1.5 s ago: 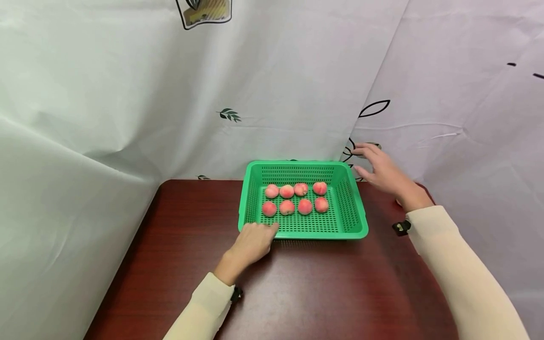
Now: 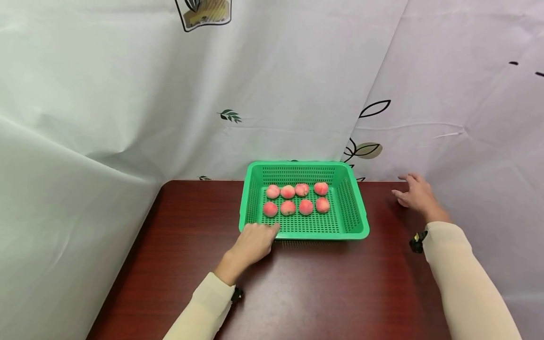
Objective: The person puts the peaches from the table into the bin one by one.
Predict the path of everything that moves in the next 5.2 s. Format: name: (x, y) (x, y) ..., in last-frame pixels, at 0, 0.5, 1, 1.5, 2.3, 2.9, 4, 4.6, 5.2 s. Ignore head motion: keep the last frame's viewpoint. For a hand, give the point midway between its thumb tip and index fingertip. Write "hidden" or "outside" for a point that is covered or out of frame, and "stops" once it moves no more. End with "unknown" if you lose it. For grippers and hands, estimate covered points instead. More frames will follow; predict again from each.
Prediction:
pink peach: (405, 199) (405, 198) (404, 199) (404, 200) (401, 194) (394, 182) (357, 180) (340, 188) (325, 201)
right hand: (396, 184) (399, 192) (398, 198) (399, 199) (395, 193) (386, 181) (348, 181) (330, 193) (322, 210)

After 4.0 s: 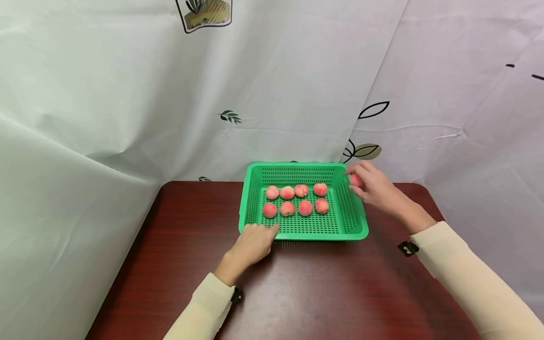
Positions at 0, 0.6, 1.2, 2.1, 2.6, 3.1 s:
pink peach: (356, 180) (339, 189) (325, 202) (320, 217) (322, 221) (323, 223)
right hand: (348, 182) (329, 194) (321, 211) (318, 225) (321, 229) (320, 230)

